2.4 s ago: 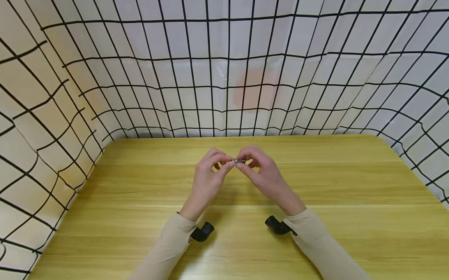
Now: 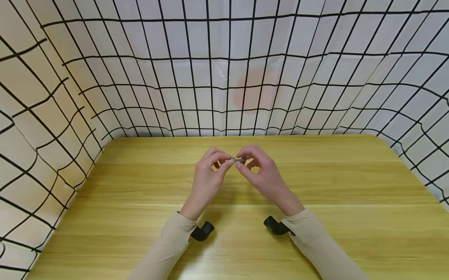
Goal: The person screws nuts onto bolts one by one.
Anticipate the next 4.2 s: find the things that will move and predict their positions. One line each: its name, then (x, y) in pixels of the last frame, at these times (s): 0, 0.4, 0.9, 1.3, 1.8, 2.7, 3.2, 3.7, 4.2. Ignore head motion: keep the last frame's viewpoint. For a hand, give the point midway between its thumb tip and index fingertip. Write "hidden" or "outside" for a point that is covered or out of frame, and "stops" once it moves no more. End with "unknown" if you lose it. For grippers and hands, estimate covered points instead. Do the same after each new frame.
small metal bolt: (239, 160) (239, 161) (236, 160) (239, 160) (238, 160) (235, 160) (232, 162) (232, 167) (230, 171)
small metal nut: (235, 160) (235, 161) (235, 160) (235, 160) (236, 160) (232, 160) (230, 162) (229, 167) (227, 171)
left hand: (242, 161) (243, 161) (243, 160) (243, 160) (242, 161) (240, 160) (239, 161) (237, 164) (235, 169)
right hand: (245, 161) (245, 162) (245, 162) (245, 162) (245, 161) (246, 160) (244, 162) (243, 167) (241, 170)

